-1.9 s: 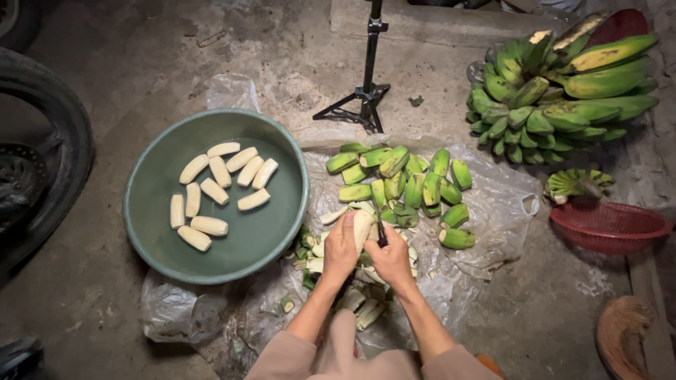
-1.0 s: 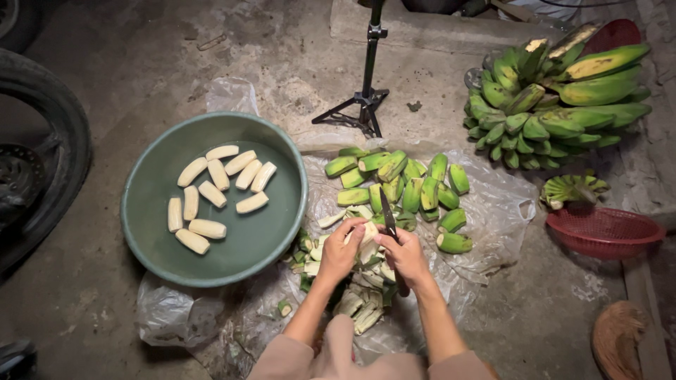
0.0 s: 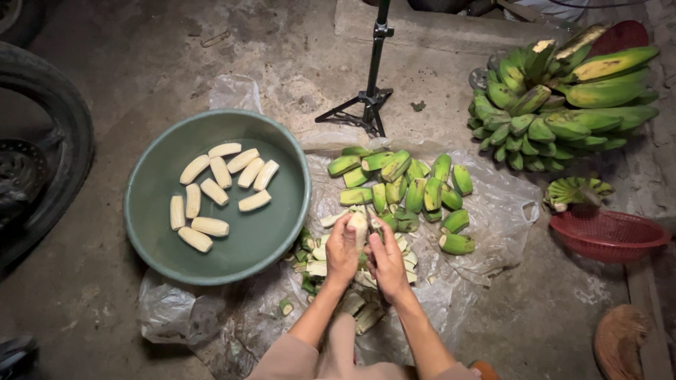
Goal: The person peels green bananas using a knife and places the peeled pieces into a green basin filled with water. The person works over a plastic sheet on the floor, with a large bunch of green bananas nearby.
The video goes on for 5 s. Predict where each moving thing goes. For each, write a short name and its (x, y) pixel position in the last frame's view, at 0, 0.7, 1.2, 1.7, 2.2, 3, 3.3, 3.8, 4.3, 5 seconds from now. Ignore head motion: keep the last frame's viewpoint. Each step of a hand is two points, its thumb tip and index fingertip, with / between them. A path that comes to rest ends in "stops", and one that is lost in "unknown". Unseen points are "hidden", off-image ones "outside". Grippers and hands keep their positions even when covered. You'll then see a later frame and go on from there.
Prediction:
dark-bladed knife with wooden handle: (373, 241) (387, 246) (393, 233) (388, 231) (372, 242) (333, 245) (334, 251) (339, 246) (349, 243) (379, 235)
pale, mostly peeled banana: (357, 229) (354, 235) (363, 242) (358, 246) (331, 232) (313, 227) (312, 229) (318, 225) (320, 205) (319, 188)
left hand: (351, 228)/(356, 217) (341, 214)/(355, 226) (366, 230)/(365, 232) (358, 226)/(363, 234) (314, 215)/(330, 212) (298, 215)/(297, 214) (299, 218)/(300, 212) (305, 215)/(306, 212) (300, 193)/(316, 190) (294, 176)/(317, 168)
right hand: (374, 237)/(370, 219) (383, 236)/(380, 220) (373, 243)/(370, 228) (371, 236)/(372, 230) (347, 245)/(363, 226) (338, 253)/(338, 231) (336, 257)/(334, 239) (343, 248)/(336, 240) (354, 234)/(344, 221) (403, 221)/(385, 208)

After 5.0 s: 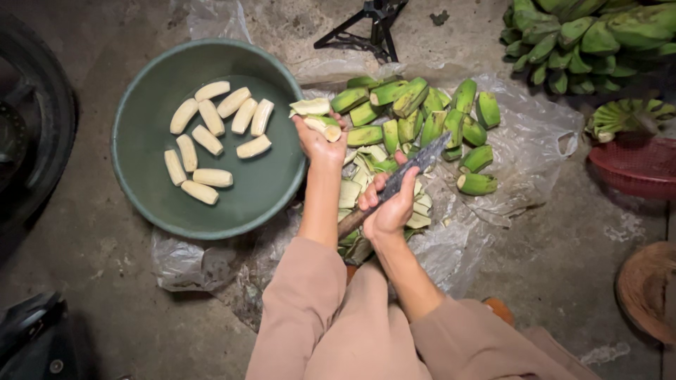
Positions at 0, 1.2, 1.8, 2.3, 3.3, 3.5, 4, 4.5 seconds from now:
dark-bladed knife with wooden handle: (391, 187) (385, 167) (386, 165) (391, 173) (354, 183) (355, 175) (354, 182) (355, 184)
pale, mostly peeled banana: (322, 128) (354, 170) (356, 172) (349, 172) (331, 148) (336, 152) (337, 153) (341, 155)
left hand: (291, 115)/(318, 104) (363, 162)/(363, 153) (364, 169)/(364, 159) (347, 158)/(356, 160) (314, 133)/(331, 131) (319, 131)/(340, 135) (320, 135)/(342, 141) (327, 136)/(344, 148)
right hand: (420, 171)/(398, 154) (363, 181)/(366, 180) (365, 182)/(363, 174) (373, 183)/(374, 180) (351, 187)/(356, 161) (357, 187)/(361, 171) (356, 190)/(373, 156) (353, 191)/(357, 165)

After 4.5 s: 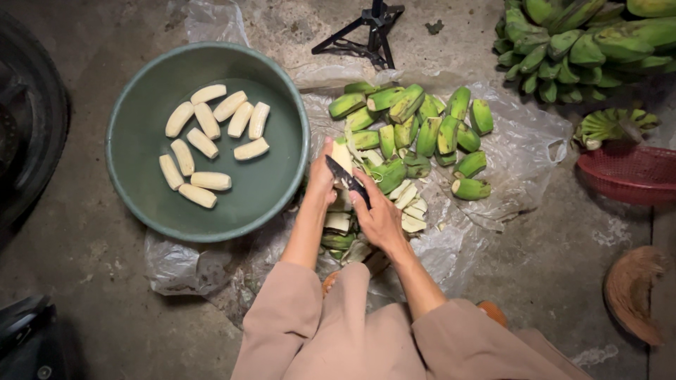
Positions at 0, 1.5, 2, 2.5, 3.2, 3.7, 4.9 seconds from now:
dark-bladed knife with wooden handle: (355, 187) (386, 185) (365, 186) (388, 182) (367, 180) (368, 181) (388, 181)
pale, mostly peeled banana: (341, 159) (353, 186) (345, 178) (354, 184) (348, 181) stops
left hand: (327, 140)/(344, 153) (355, 158)/(362, 177) (342, 151)/(357, 156) (355, 160)/(366, 167) (353, 157)/(360, 160) (356, 158)/(354, 167) (346, 152)/(361, 162)
right hand: (353, 194)/(357, 168) (383, 170)/(382, 154) (361, 192)/(369, 161) (384, 172)/(382, 156) (364, 186)/(371, 163) (366, 191)/(377, 163) (388, 182)/(386, 163)

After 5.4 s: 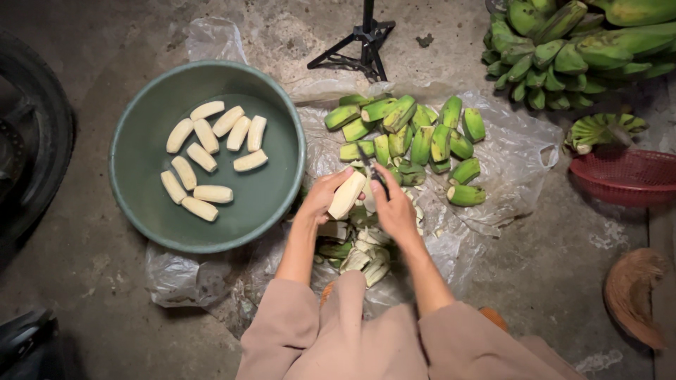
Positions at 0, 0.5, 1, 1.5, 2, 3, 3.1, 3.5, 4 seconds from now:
dark-bladed knife with wooden handle: (380, 182) (387, 229) (416, 210) (401, 197) (402, 188) (360, 187) stops
pale, mostly peeled banana: (346, 194) (250, 188) (233, 199) stops
short green banana with trimmed ends: (356, 151) (356, 151) (356, 151) (356, 151) (362, 152) (348, 161) (347, 164) stops
left hand: (347, 169)/(360, 182) (233, 177)/(246, 175) (291, 137)/(284, 135) (374, 132)/(373, 133) (363, 154)/(363, 142) (334, 139)/(354, 147) (332, 142)/(353, 154) (331, 146)/(344, 158) (335, 145)/(342, 153)
right hand: (375, 185)/(379, 167) (376, 204)/(376, 190) (423, 182)/(415, 187) (408, 173)/(397, 176) (409, 168)/(396, 172) (361, 192)/(360, 175) (358, 196)/(358, 178) (357, 198)/(357, 181) (360, 194)/(358, 187)

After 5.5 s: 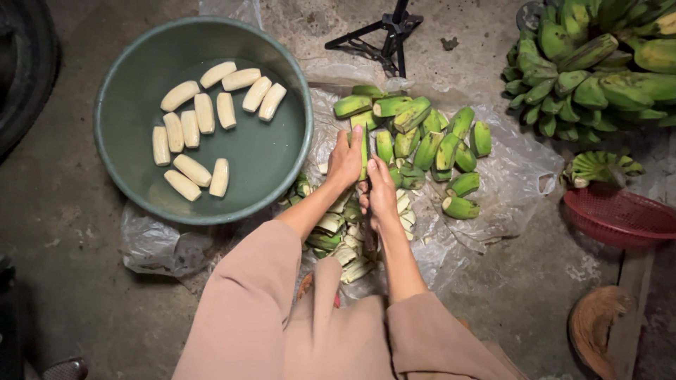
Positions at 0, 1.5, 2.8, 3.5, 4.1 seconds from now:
dark-bladed knife with wooden handle: (370, 188) (371, 177) (366, 168) (365, 169) (368, 173)
left hand: (356, 126)/(351, 132) (351, 124)/(355, 124) (338, 113)/(359, 123) (342, 109)/(348, 110) (338, 106)/(345, 109)
right hand: (372, 166)/(370, 159) (375, 151)/(367, 150) (365, 166)/(365, 152) (367, 161)/(366, 149) (375, 152)/(366, 155)

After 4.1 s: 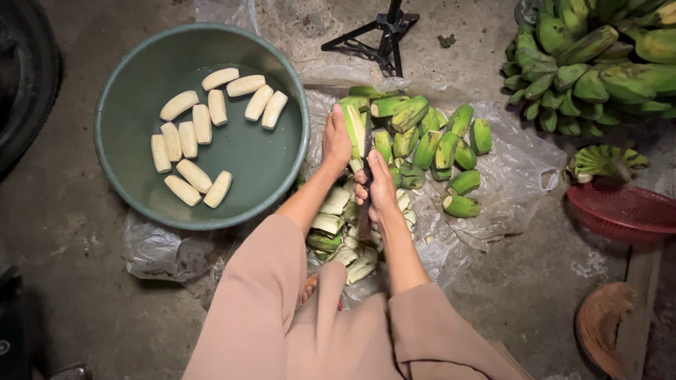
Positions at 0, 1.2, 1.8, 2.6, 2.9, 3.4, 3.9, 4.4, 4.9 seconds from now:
dark-bladed knife with wooden handle: (367, 174) (386, 152) (381, 157) (386, 150) (396, 162) (353, 176) (359, 173) (364, 185) (367, 181)
short green banana with trimmed ends: (355, 136) (367, 152) (363, 162) (349, 151) (345, 141) (337, 132) (343, 132) (346, 135) (348, 131)
left hand: (335, 107)/(342, 110) (367, 122)/(367, 128) (374, 144)/(361, 148) (350, 121)/(349, 146) (328, 111)/(337, 135) (340, 110)/(340, 117) (360, 119)/(349, 113) (362, 118)/(354, 115) (357, 112)/(345, 116)
right hand: (373, 153)/(364, 156) (367, 149)/(374, 141) (364, 159)/(364, 148) (362, 158)/(367, 141) (383, 139)/(388, 140) (351, 183)/(363, 163) (359, 178)/(370, 164) (368, 166)/(363, 159) (375, 164)/(368, 165)

